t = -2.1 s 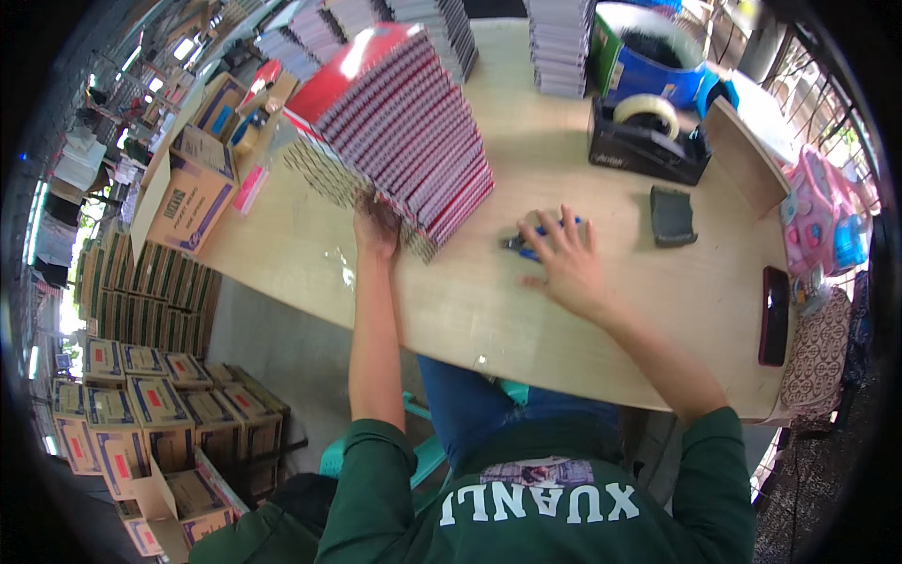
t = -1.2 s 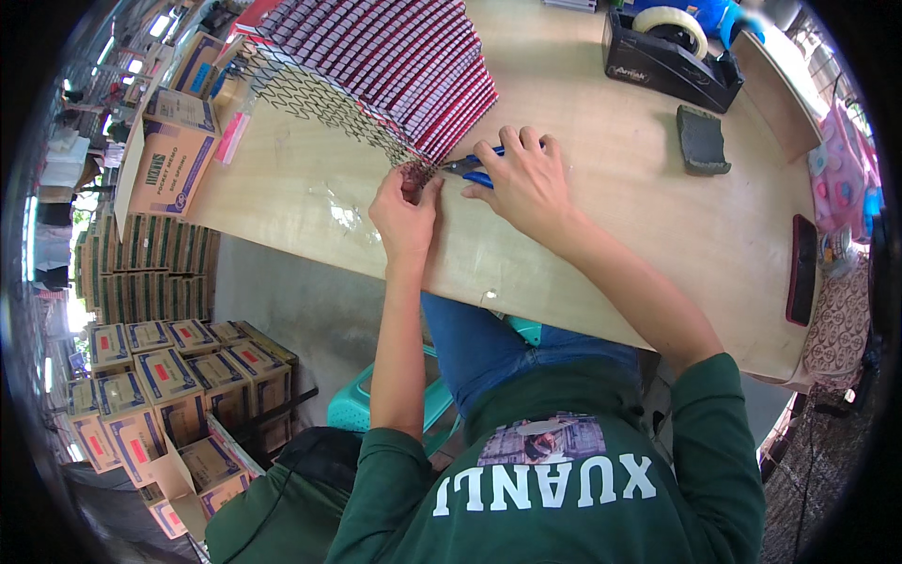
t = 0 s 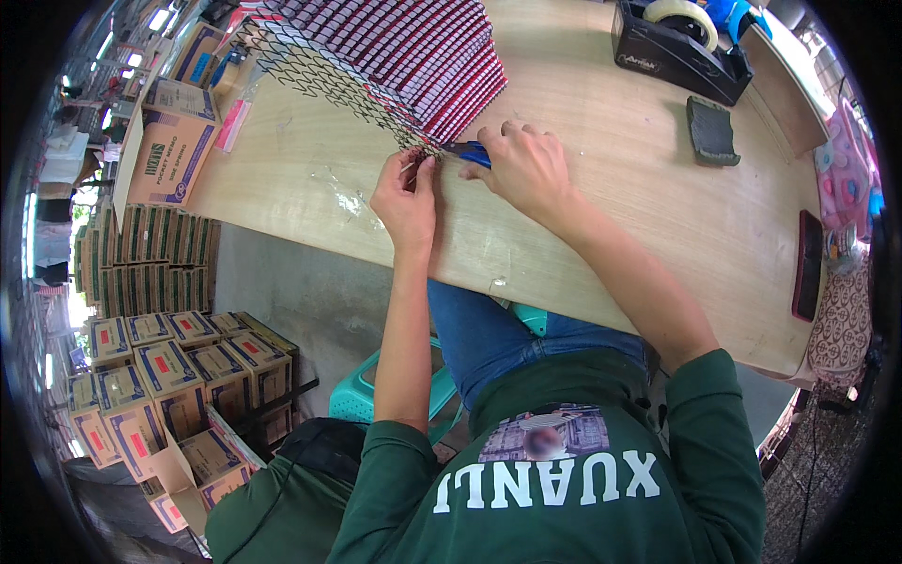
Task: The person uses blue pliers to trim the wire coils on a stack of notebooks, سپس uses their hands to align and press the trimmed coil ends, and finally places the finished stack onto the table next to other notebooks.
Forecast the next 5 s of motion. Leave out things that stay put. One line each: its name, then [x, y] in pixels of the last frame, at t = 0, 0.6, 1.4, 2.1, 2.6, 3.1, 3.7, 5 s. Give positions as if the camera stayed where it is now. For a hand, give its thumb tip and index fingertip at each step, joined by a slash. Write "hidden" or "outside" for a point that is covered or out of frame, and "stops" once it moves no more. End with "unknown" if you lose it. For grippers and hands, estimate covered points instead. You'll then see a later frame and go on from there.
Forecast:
blue-handled pliers: [469, 152] [473, 146] [471, 145] [466, 146] [459, 137] [461, 130] [456, 125] [460, 110]
bunch of black wire coil offcuts: [414, 164] [420, 159] [417, 157] [411, 151] [409, 146] [405, 140] [404, 138] [396, 131]
left hand: [430, 160]/[418, 150] [431, 159]/[417, 146] [427, 155]/[417, 146] [418, 154]/[407, 141] [414, 150]/[404, 136] [411, 142]/[403, 130] [408, 137]/[401, 128] [395, 133]/[390, 124]
right hand: [468, 177]/[490, 145] [471, 172]/[491, 134] [467, 169]/[494, 134] [460, 171]/[486, 141] [456, 161]/[479, 127] [455, 154]/[483, 122] [451, 152]/[478, 116] [461, 134]/[484, 91]

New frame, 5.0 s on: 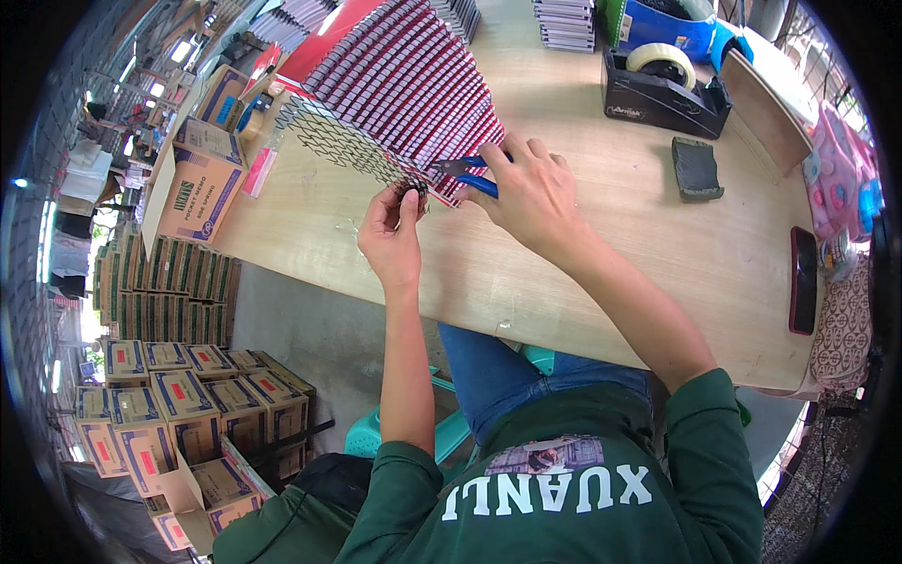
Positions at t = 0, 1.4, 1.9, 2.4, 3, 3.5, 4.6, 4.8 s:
blue-handled pliers: [467, 171] [453, 157] [447, 157] [441, 156] [444, 150] [436, 150] [833, 110] [824, 97]
bunch of black wire coil offcuts: [411, 189] [399, 179] [394, 180] [391, 176] [385, 172] [380, 170] [621, 39] hidden
left hand: [411, 191]/[406, 183] [397, 178]/[392, 168] [391, 181]/[385, 170] [391, 174]/[387, 165] [385, 170]/[381, 165] [378, 169]/[375, 162] [621, 25]/[618, 25] outside
right hand: [468, 193]/[487, 153] [449, 183]/[474, 144] [449, 180]/[476, 141] [440, 180]/[468, 140] [447, 167]/[472, 132] [437, 169]/[463, 133] [837, 101]/[807, 74] [829, 89]/[800, 65]

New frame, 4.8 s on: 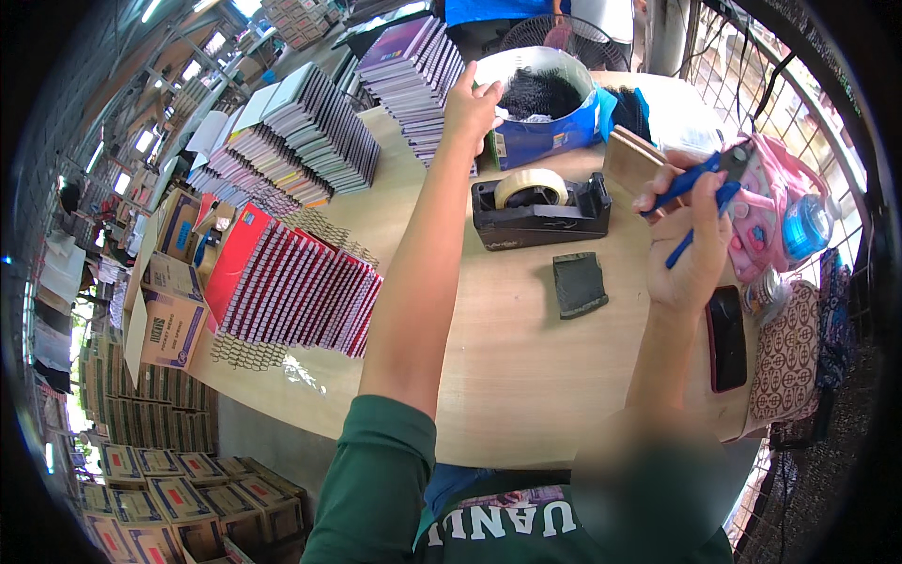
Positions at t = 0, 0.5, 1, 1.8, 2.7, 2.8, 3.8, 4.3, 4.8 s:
blue-handled pliers: [702, 188] [373, 332] [333, 326] [327, 324] [323, 323] [322, 325] [323, 314] [313, 317] [303, 315]
bunch of black wire coil offcuts: hidden hidden [289, 335] [287, 335] [278, 334] [279, 334] [269, 331] [264, 332] [260, 329]
left hand: [509, 91]/[491, 73] [305, 359]/[277, 345] [299, 337]/[289, 327] [295, 335]/[288, 326] [284, 336]/[279, 327] [286, 336]/[280, 327] [276, 335]/[271, 324] [268, 335]/[262, 322] [260, 331]/[254, 316]
right hand: [708, 176]/[672, 157] [377, 352]/[388, 313] [337, 346]/[351, 311] [334, 343]/[345, 307] [325, 340]/[339, 306] [325, 338]/[338, 305] [324, 343]/[343, 308] [314, 346]/[331, 309] [305, 340]/[321, 302]

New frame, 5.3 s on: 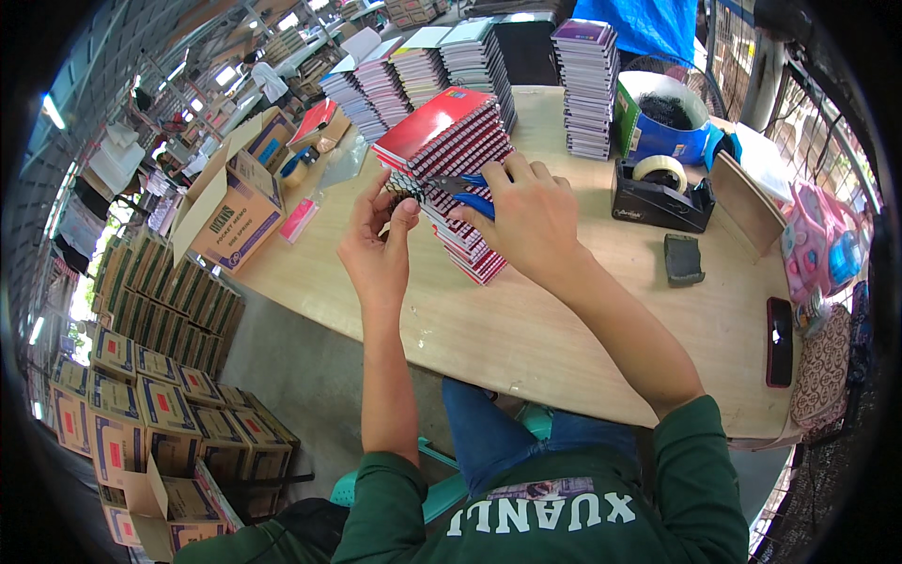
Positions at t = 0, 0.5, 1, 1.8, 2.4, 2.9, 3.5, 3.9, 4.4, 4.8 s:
blue-handled pliers: [467, 190] [462, 192] [460, 182] [461, 180] [731, 160] [803, 181] [467, 201] [460, 205] [460, 208] [469, 235]
bunch of black wire coil offcuts: [403, 199] [406, 191] [403, 188] [405, 188] [445, 208] hidden hidden hidden hidden hidden
left hand: [407, 196]/[393, 179] [405, 195]/[398, 185] [404, 192]/[396, 176] [402, 189]/[398, 177] [450, 199]/[446, 182] [689, 133]/[667, 102] [428, 131]/[433, 110] stops
right hand: [460, 217]/[491, 183] [455, 217]/[488, 184] [457, 205]/[490, 174] [454, 210]/[489, 185] [726, 173]/[716, 147] [819, 194]/[791, 153] [462, 226]/[484, 181] [451, 213]/[462, 205] [454, 225]/[472, 194] [455, 215]/[457, 231]

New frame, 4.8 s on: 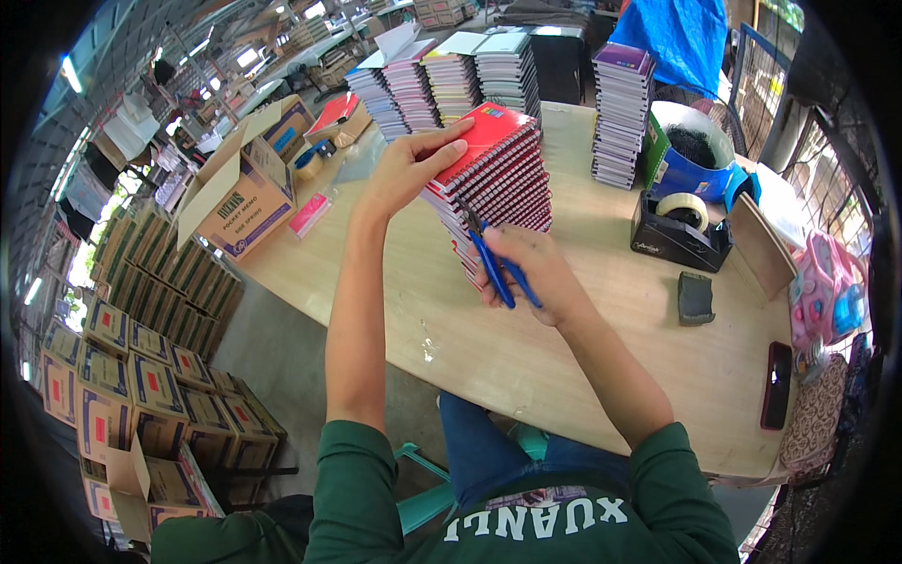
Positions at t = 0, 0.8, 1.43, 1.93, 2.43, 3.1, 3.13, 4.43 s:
blue-handled pliers: [496, 261] [494, 249] [500, 277] [502, 277] [498, 262] [506, 270] stops
right hand: [486, 239]/[483, 255] [485, 262]/[504, 245] [489, 261]/[487, 269] [494, 260]/[488, 271] [491, 274]/[507, 256] [495, 271]/[506, 267] [496, 268]/[499, 275] [498, 286]/[513, 272]

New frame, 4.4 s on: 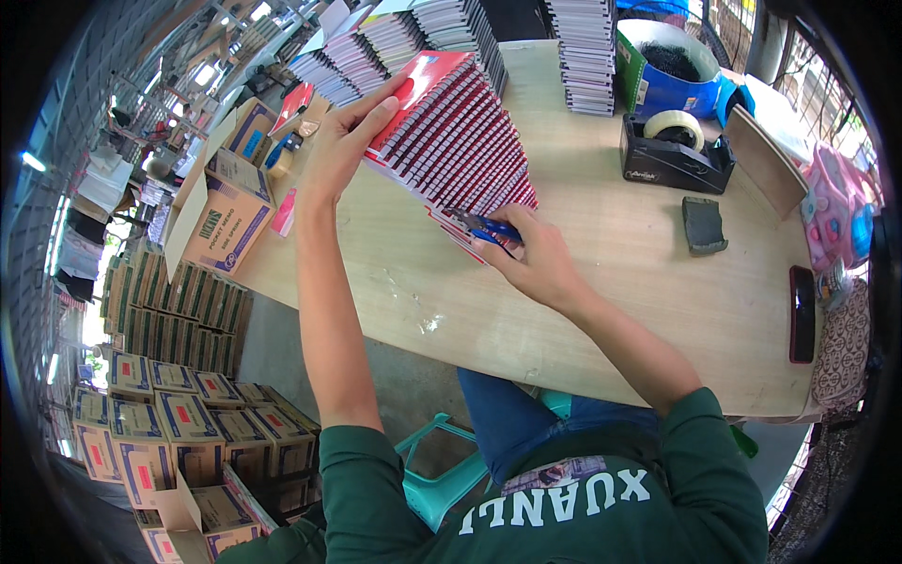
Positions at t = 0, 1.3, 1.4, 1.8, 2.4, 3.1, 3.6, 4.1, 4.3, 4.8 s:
blue-handled pliers: [486, 228] [494, 235] [492, 235] [497, 235] [516, 233] [507, 236] [502, 239] [501, 242] [507, 263] [508, 246]
right hand: [479, 245]/[495, 226] [491, 250]/[508, 224] [490, 248]/[506, 228] [493, 252]/[507, 224] [492, 223]/[510, 242] [501, 246]/[507, 232] [502, 253]/[514, 227] [499, 255]/[513, 229] [496, 249]/[501, 254] [503, 258]/[508, 252]

